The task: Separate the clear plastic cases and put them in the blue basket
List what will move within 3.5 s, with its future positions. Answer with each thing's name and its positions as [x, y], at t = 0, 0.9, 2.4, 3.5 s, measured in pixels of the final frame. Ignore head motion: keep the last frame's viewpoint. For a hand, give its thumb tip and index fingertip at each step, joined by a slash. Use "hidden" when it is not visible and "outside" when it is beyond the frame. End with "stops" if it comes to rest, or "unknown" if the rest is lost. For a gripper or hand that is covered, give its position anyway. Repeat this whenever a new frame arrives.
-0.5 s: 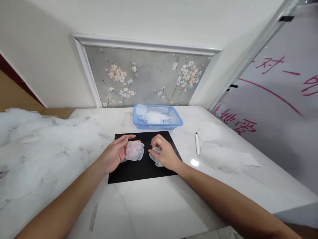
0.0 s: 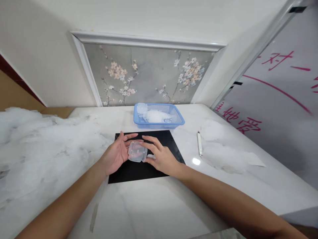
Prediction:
stack of clear plastic cases: [137, 152] [127, 149] [124, 152] [129, 150]
bunch of clear plastic cases: [161, 157] [167, 156] [170, 156] [169, 156]
left hand: [124, 131]/[137, 135] [135, 147]/[129, 144] [124, 149]/[126, 149] [131, 140]/[133, 139]
right hand: [145, 158]/[139, 144] [154, 141]/[150, 139] [155, 144]/[154, 141] [156, 145]/[155, 143]

